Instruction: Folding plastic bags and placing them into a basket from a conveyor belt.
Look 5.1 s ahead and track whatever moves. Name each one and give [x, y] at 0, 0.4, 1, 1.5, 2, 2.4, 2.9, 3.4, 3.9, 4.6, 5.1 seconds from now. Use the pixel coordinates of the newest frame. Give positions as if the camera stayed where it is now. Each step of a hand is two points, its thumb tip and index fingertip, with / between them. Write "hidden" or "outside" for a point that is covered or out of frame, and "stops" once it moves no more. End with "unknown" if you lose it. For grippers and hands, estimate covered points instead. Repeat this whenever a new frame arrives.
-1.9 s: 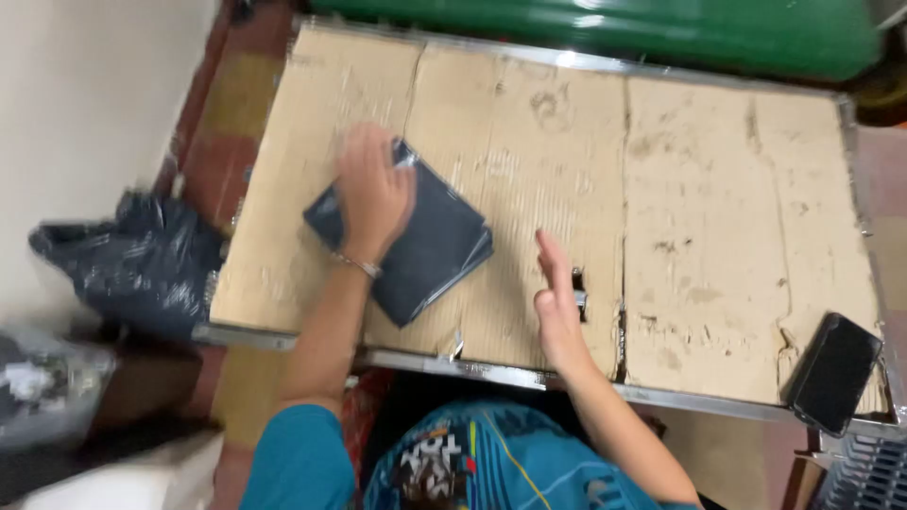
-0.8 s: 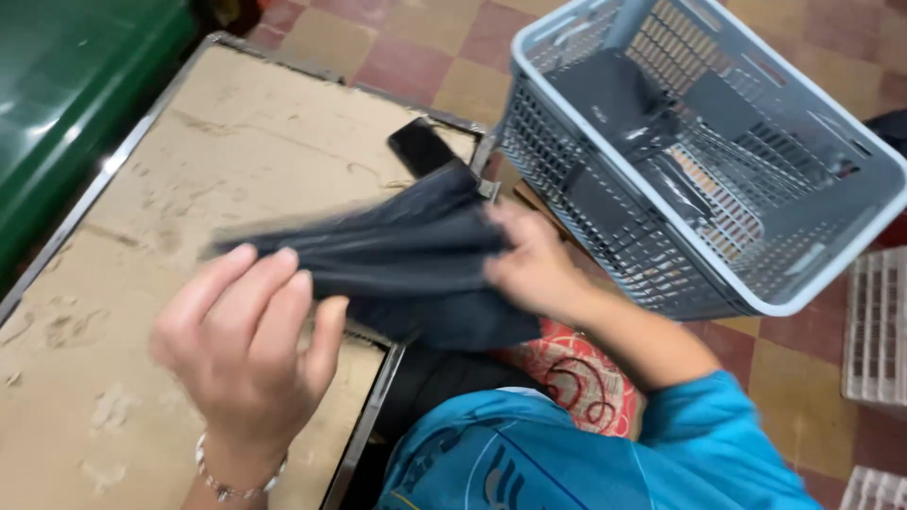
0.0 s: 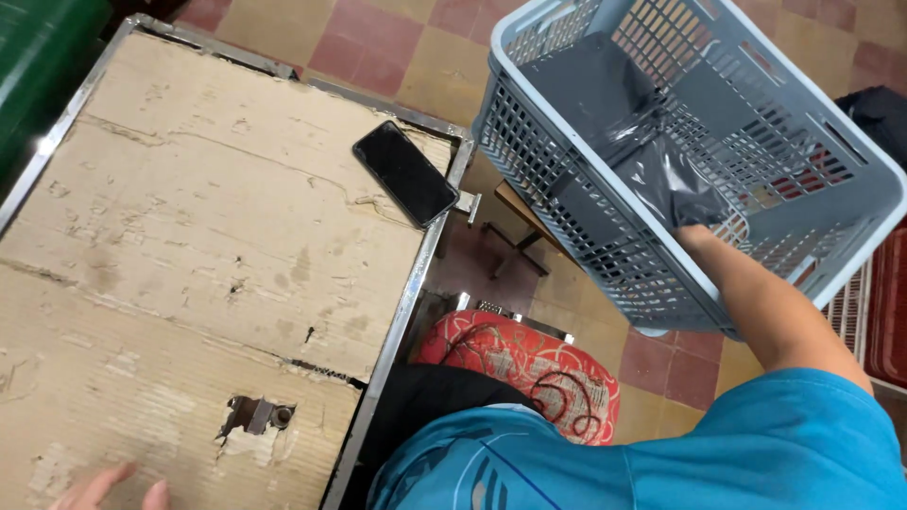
stack of folded black plastic bags: [666, 181] [672, 207] hidden hidden hidden hidden hidden hidden hidden hidden hidden
black plastic bag: hidden hidden hidden hidden hidden hidden outside [78, 247] stops
left hand: [162, 483]/[129, 464] [153, 492]/[134, 472] [119, 504]/[116, 504] [124, 495]/[125, 505] [147, 479]/[157, 494] outside outside outside outside outside outside
right hand: [670, 229]/[671, 237] [685, 176]/[697, 188] [145, 397]/[119, 371] [155, 383]/[136, 329] [147, 394]/[124, 344] outside/[7, 285] [66, 216]/[82, 214] outside [160, 467]/[168, 441] [62, 452]/[71, 415] outside

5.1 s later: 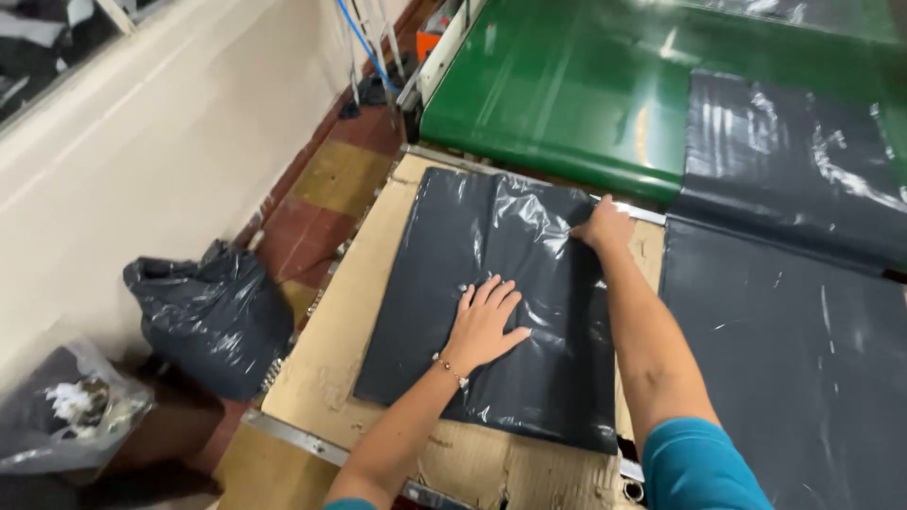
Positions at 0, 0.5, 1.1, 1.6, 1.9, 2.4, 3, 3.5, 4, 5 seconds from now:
black plastic bag: [496, 305] [480, 367] [506, 400] [504, 389] [509, 387] [513, 389] [440, 374] stops
black plastic bag: [794, 297] [794, 297] [794, 297] [794, 297] [794, 297] [794, 297] [739, 358] [800, 350] [831, 456] [669, 358]
left hand: [527, 334]/[518, 297] [378, 242]/[423, 259] [459, 320]/[434, 285] [420, 429]/[404, 354] [406, 445]/[399, 443] [421, 341]/[429, 348] [641, 468]/[652, 422] outside/[726, 459] outside [624, 305]/[603, 274]
right hand: [573, 235]/[606, 207] [593, 381]/[577, 374] [528, 386]/[537, 355] [565, 363]/[600, 331] [430, 473]/[434, 415] [566, 423]/[539, 424] [880, 492]/outside outside outside [812, 320]/[828, 319]

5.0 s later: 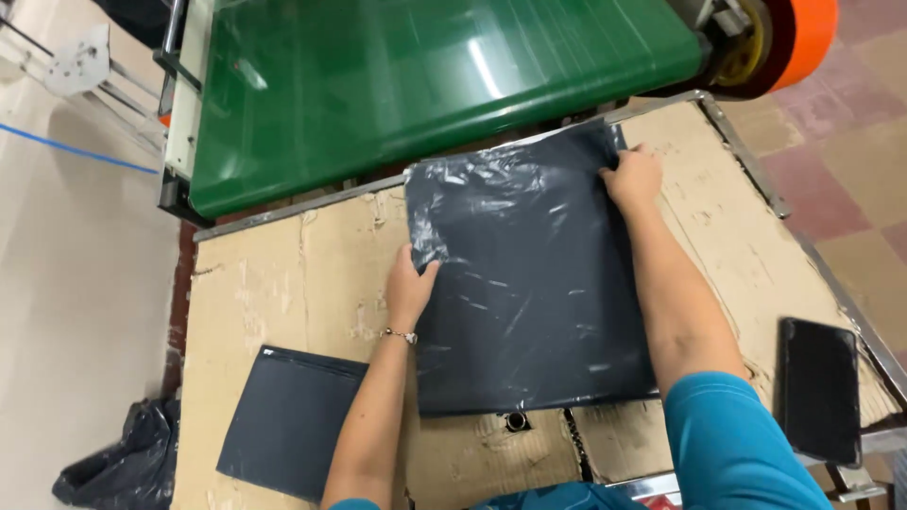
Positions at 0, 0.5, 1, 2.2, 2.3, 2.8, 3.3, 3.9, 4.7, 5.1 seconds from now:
black plastic bag: [291, 422] [291, 422] [291, 422] [291, 422] [291, 422] [291, 422] [291, 422] [301, 412] [550, 496] outside
black plastic bag: [527, 269] [530, 258] [532, 330] [597, 383] [629, 377] [612, 410] [228, 495] [214, 481] outside outside
left hand: [436, 260]/[410, 243] [529, 313]/[518, 277] [381, 252]/[440, 254] [559, 321]/[563, 347] [544, 288]/[552, 304] [597, 341]/[590, 330] [242, 421]/[213, 415] [278, 384]/[235, 374] [434, 509]/[424, 460] [414, 362]/[414, 338]
right hand: [605, 171]/[618, 161] [613, 158]/[629, 144] [669, 337]/[659, 331] [642, 460]/[627, 460] [691, 419]/[671, 399] [684, 420]/[681, 400] [373, 411]/[378, 374] outside/[289, 490] outside/[663, 475] outside

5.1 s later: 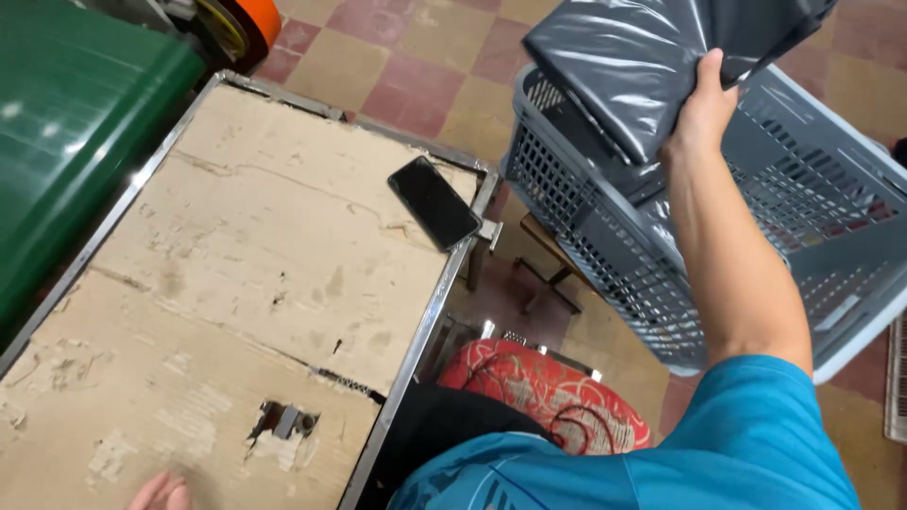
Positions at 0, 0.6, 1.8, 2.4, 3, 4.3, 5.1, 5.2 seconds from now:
black plastic bag: [659, 64] [623, 128] hidden hidden hidden hidden hidden hidden
black plastic bag: [663, 57] [624, 122] hidden hidden hidden hidden hidden hidden
left hand: [185, 482]/[162, 466] [200, 494]/[187, 484] [143, 497]/[144, 495] [144, 497]/[148, 495] [147, 495]/[150, 494] [152, 492]/[158, 491] outside outside
right hand: [713, 55]/[709, 51] [631, 155]/[642, 155] [185, 379]/[183, 381] [188, 381]/[189, 382] [190, 381]/[191, 383] [187, 385]/[189, 386] [110, 243]/[109, 247] [94, 236]/[92, 244]

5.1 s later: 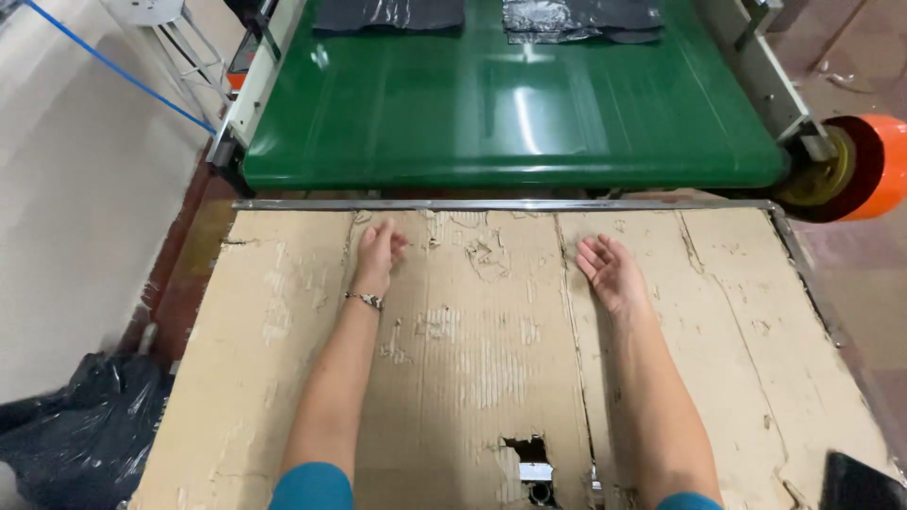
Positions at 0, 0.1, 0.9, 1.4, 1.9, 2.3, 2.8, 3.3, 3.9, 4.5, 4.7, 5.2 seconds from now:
black plastic bag: [390, 14] [390, 14] [342, 194] outside [348, 428] [333, 431] [325, 427] [353, 391] [345, 452] [364, 478] [391, 468] [399, 461]
black plastic bag: [581, 18] [581, 18] [635, 228] [638, 302] stops
left hand: [391, 220]/[394, 229] [383, 209]/[386, 220] [291, 297]/[296, 296] outside [254, 444]/[215, 417] outside outside [399, 406]/[379, 357] [214, 343]/[291, 339] [375, 393]/[346, 358] [391, 436]/[369, 388] outside
right hand: [609, 239]/[598, 234] [607, 224]/[593, 221] [551, 380]/[557, 388] outside [481, 379]/[489, 366] [500, 458]/[523, 417] [507, 490]/[519, 439] [446, 280]/[450, 246] [454, 373]/[452, 371] [384, 465]/[379, 416] [383, 436]/[394, 384] outside

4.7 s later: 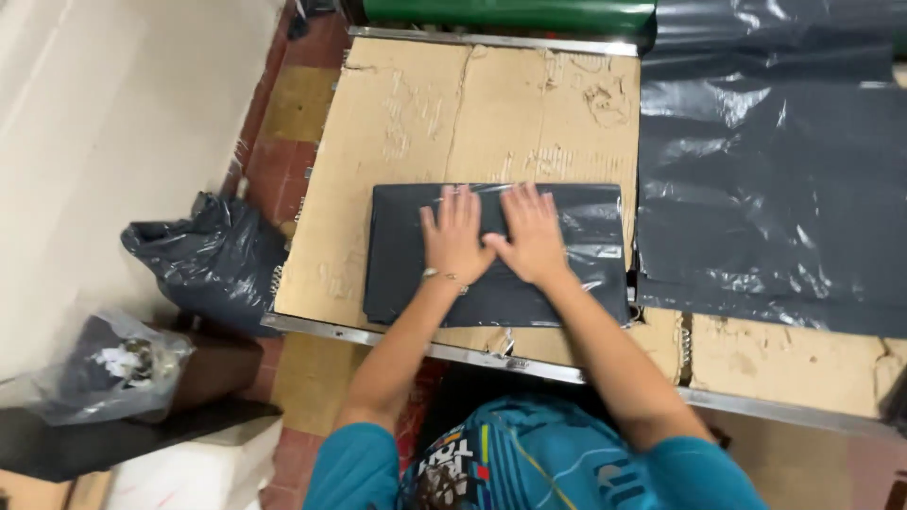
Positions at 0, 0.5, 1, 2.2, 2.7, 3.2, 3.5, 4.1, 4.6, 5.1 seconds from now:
black plastic bag: [496, 255] [497, 255] [521, 261] [415, 243] stops
black plastic bag: [772, 170] [772, 170] [772, 170] [771, 115] [906, 113] [696, 297] [690, 182] [656, 185] [662, 189] [699, 202]
left hand: [492, 240]/[477, 197] [423, 336]/[411, 332] [445, 232]/[445, 236] [666, 246]/[690, 194] [646, 181]/[631, 178] [434, 266]/[433, 277] [571, 73]/[562, 84] [577, 131]/[568, 88] [635, 221]/[645, 184] [623, 191]/[607, 165]
right hand: [490, 231]/[504, 190] [450, 348]/[448, 297] [580, 300]/[552, 301] unknown

